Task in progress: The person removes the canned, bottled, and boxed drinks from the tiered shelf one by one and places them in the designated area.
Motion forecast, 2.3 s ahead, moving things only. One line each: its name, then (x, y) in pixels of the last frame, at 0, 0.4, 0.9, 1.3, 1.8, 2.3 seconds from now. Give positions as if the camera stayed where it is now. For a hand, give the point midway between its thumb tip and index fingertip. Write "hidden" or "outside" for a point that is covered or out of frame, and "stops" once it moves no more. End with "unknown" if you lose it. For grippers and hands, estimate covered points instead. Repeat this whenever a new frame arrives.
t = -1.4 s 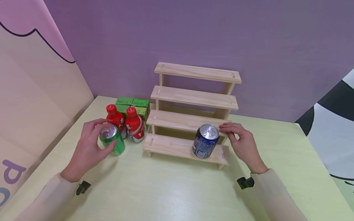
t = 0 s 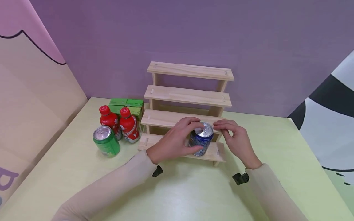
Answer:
blue drink can: (201, 139) (201, 139) (179, 144) (138, 157) (125, 159) (126, 149)
left hand: (209, 137) (208, 138) (185, 144) (147, 157) (133, 157) (133, 148)

